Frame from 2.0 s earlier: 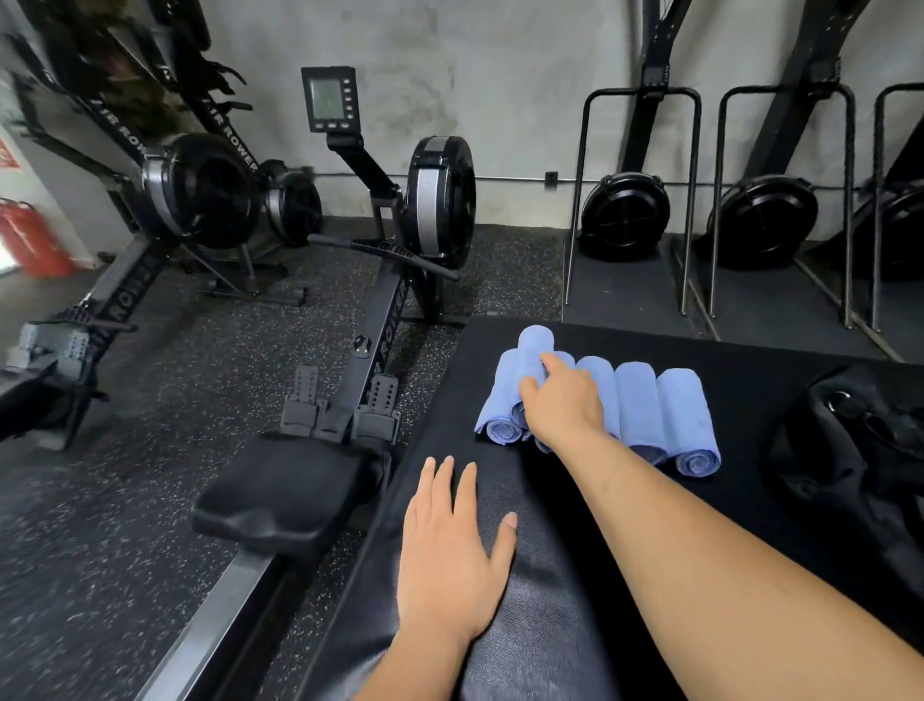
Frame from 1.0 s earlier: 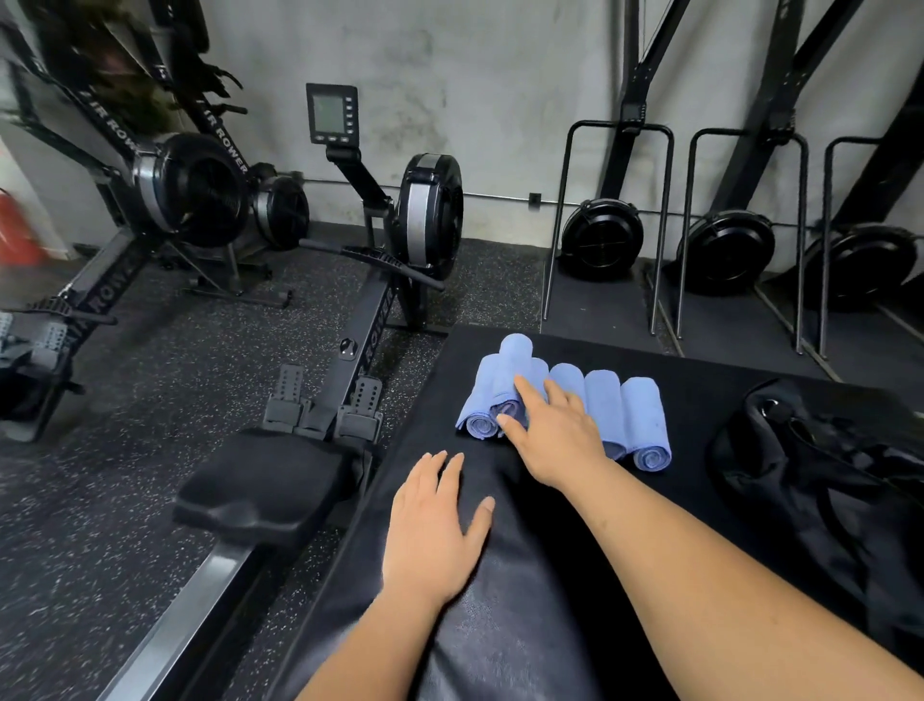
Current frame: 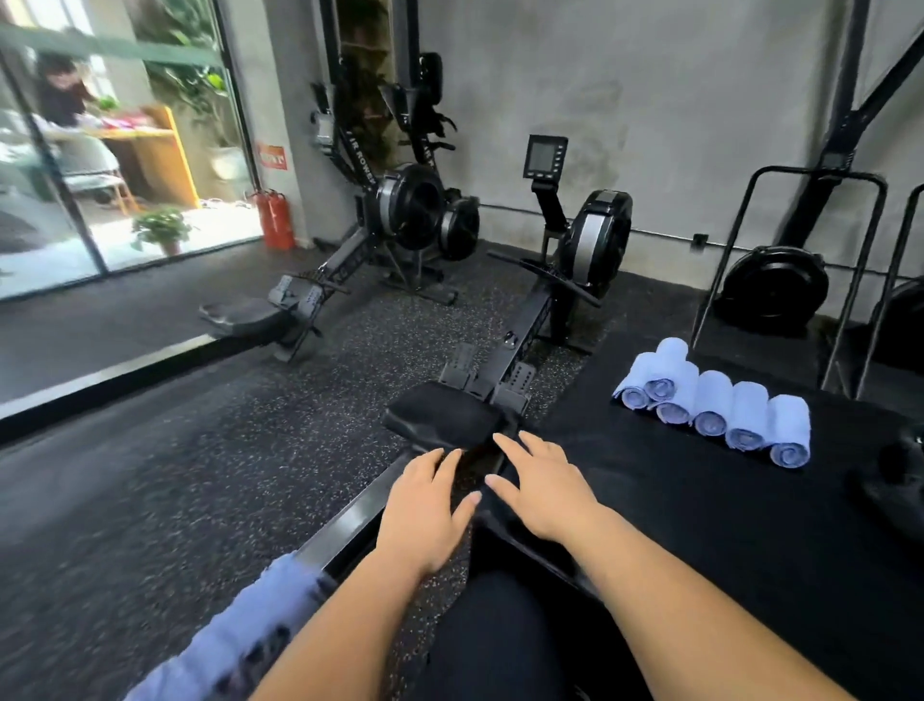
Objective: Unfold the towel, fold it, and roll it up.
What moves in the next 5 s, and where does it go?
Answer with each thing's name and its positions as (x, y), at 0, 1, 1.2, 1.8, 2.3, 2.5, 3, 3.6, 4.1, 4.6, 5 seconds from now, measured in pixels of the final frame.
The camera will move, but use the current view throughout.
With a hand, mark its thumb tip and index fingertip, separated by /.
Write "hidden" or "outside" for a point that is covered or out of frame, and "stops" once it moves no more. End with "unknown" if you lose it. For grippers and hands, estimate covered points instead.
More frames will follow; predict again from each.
light blue towel: hidden (170, 692) (170, 692) (170, 692) (153, 698) (146, 692) (198, 666) (388, 543) (581, 443) (623, 529) (637, 533)
left hand: (477, 488)/(454, 447) outside/(224, 685) outside outside outside outside (162, 660)/(194, 621) (343, 492)/(355, 453) (567, 379)/(585, 341) (678, 586)/(689, 553) (643, 539)/(636, 527)
right hand: (489, 474)/(498, 429) (279, 675)/(287, 623) outside/(258, 654) outside/(228, 686) outside/(229, 666) outside/(214, 664) (229, 638)/(237, 579) (403, 489)/(394, 471) (656, 385)/(653, 372) (766, 624)/(785, 630) (702, 570)/(678, 557)

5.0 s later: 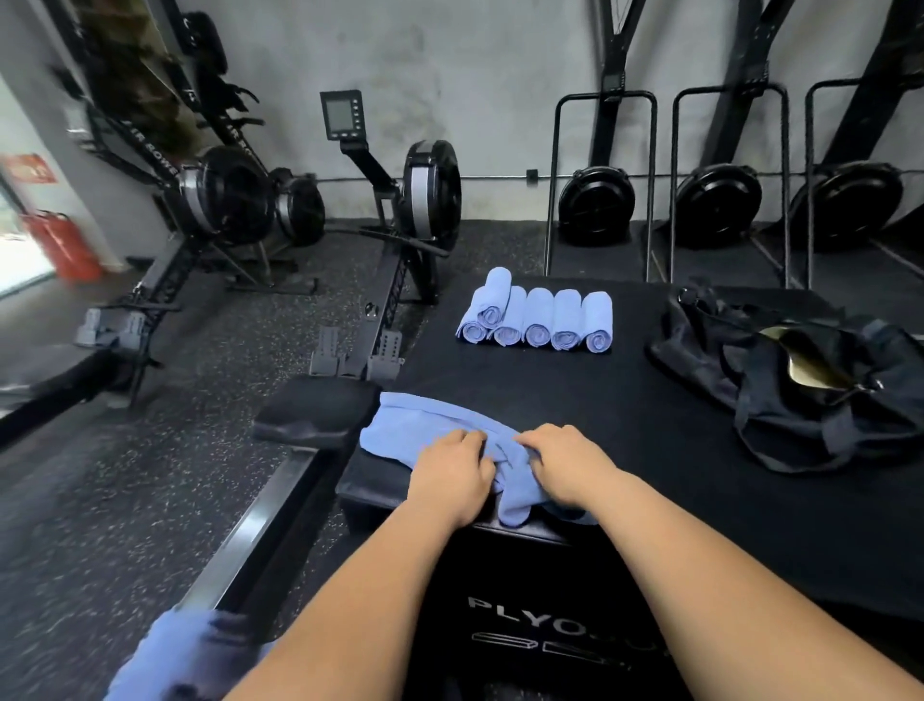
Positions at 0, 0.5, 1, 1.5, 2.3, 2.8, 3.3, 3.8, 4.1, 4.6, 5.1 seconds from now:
light blue towel: (484, 448) (552, 471) (576, 464) (582, 463) (588, 462) (577, 469) (588, 478) (582, 472) (581, 475) (584, 473) (570, 461)
left hand: (485, 451)/(483, 443) (553, 464)/(553, 455) (543, 465)/(530, 437) (534, 467)/(526, 421) (560, 447)/(552, 434) (539, 405)/(542, 385) (547, 393)/(544, 388) (537, 360)/(505, 371) (523, 374)/(510, 355) (565, 426)/(546, 389) (536, 404)/(523, 371)
right hand: (536, 458)/(520, 455) (573, 448)/(556, 440) (649, 447)/(657, 437) (606, 452)/(619, 426) (611, 440)/(634, 422) (585, 418)/(603, 396) (583, 421)/(598, 396) (584, 421)/(598, 395) (584, 421)/(599, 395) (613, 408)/(625, 386) (609, 396)/(627, 382)

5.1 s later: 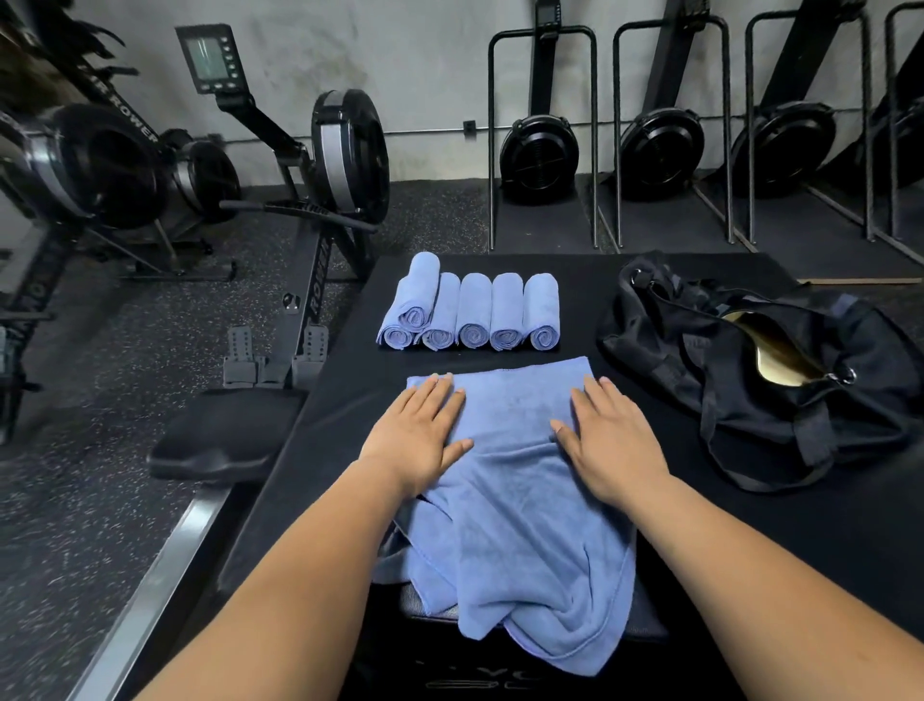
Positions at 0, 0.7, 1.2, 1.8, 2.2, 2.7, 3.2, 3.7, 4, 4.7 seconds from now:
light blue towel: (517, 499) (520, 504) (527, 515) (528, 484) (523, 486) (526, 488) (532, 484) (531, 486) (532, 487) (531, 468)
left hand: (470, 435)/(455, 387) (502, 547)/(493, 488) (464, 558)/(456, 541) (493, 565)/(502, 527) (426, 481)/(413, 481) (458, 560)/(453, 540) (463, 614)/(445, 567) (447, 607)/(429, 570) (428, 559)/(423, 559) (404, 394)/(406, 392)
right hand: (557, 417)/(578, 391) (527, 522)/(533, 457) (548, 621)/(571, 589) (545, 574)/(539, 527) (618, 501)/(624, 496) (553, 545)/(552, 527) (648, 513)/(635, 465) (636, 498)/(634, 487) (636, 510)/(629, 487) (659, 437)/(641, 402)

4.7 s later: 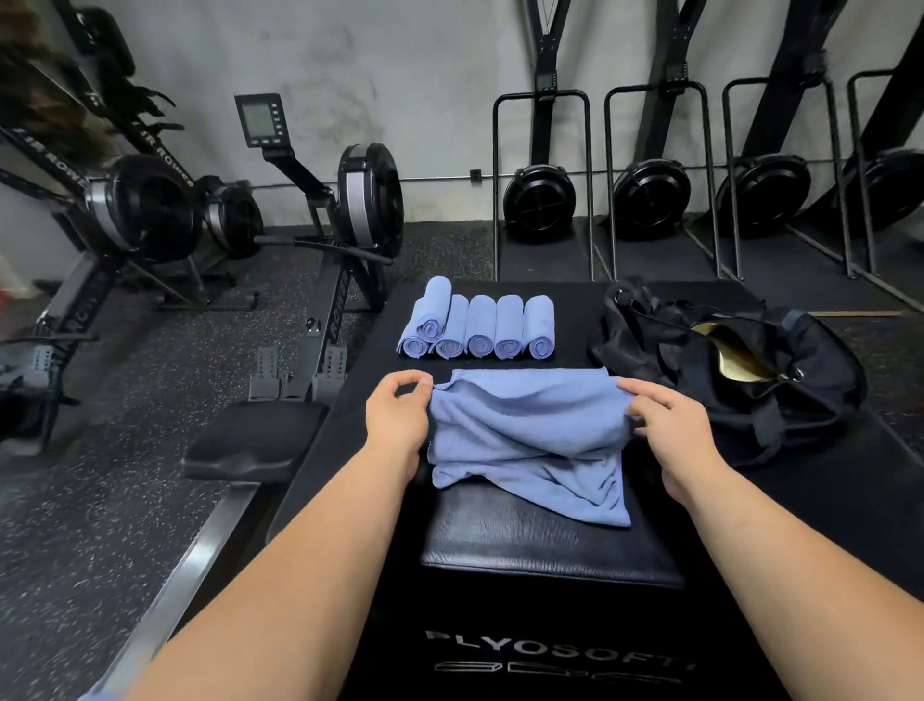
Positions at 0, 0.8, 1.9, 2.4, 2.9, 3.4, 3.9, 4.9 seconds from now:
light blue towel: (528, 438) (527, 442) (527, 498) (528, 498) (527, 501) (527, 497) (528, 498) (509, 414)
left hand: (426, 379)/(428, 377) (476, 437)/(465, 410) (439, 446)/(440, 428) (440, 408)/(438, 405) (442, 409)/(443, 406) (441, 409)/(438, 411) (442, 407)/(443, 410) (398, 319)/(401, 326)
right hand: (632, 413)/(617, 386) (583, 438)/(592, 419) (602, 443)/(605, 432) (613, 406)/(612, 401) (609, 409)/(615, 401) (610, 402)/(611, 401) (605, 402)/(609, 406) (636, 333)/(635, 331)

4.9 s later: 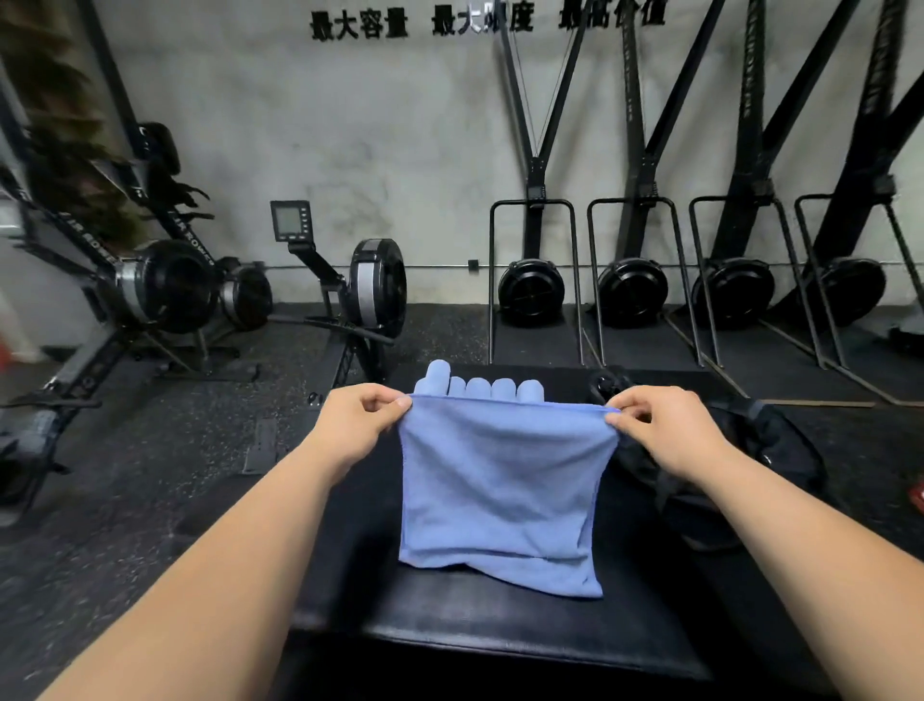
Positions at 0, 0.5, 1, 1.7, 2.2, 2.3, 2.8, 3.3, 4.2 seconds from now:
light blue towel: (502, 491) (505, 439) (508, 457) (509, 449) (531, 555) (529, 602) (523, 581) (518, 569) (514, 544)
left hand: (406, 402)/(409, 408) (383, 344)/(379, 349) (371, 327)/(367, 330) (384, 342)/(372, 345) (383, 394)/(381, 401) (393, 445)/(387, 452) (408, 482)/(421, 480) (484, 516)/(457, 482) (504, 547)/(486, 505)
right hand: (612, 420)/(612, 419) (641, 329)/(637, 336) (611, 343)/(610, 353) (673, 340)/(666, 348) (668, 383)/(667, 391) (651, 437)/(650, 446) (624, 477)/(611, 477) (540, 506)/(568, 477) (519, 549)/(531, 509)

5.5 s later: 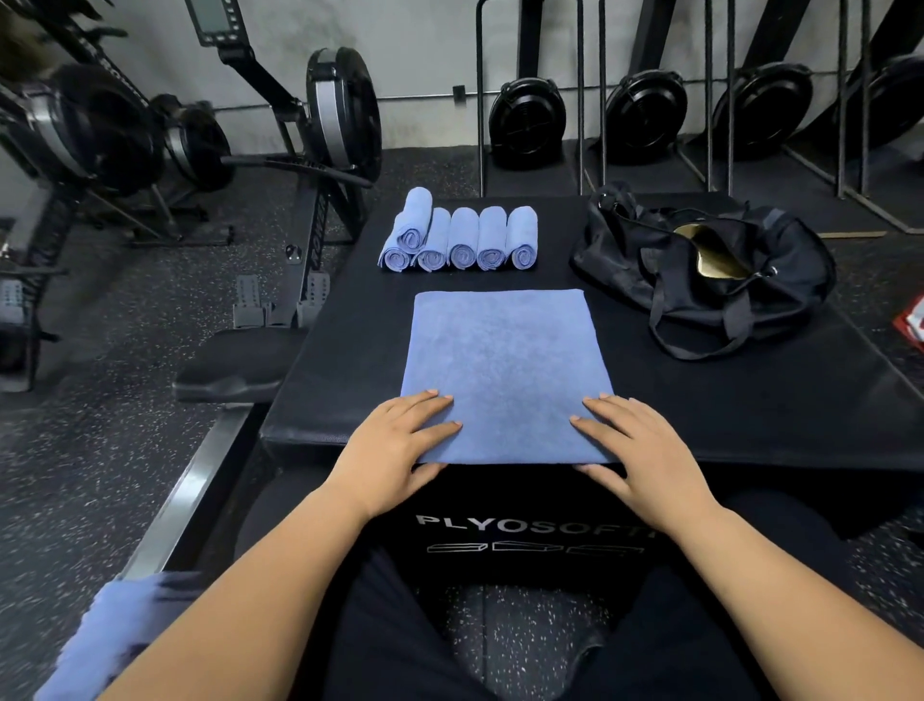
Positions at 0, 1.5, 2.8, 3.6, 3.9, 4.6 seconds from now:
light blue towel: (505, 376) (512, 361) (513, 352) stops
left hand: (446, 461)/(456, 421) (408, 323)/(412, 333) (437, 343)/(424, 313) (418, 366)/(422, 342) (470, 344)/(467, 322) (464, 351)/(437, 322)
right hand: (580, 460)/(582, 417) (612, 331)/(611, 335) (601, 336)/(598, 316) (604, 364)/(600, 349) (543, 349)/(550, 328) (524, 352)/(542, 321)

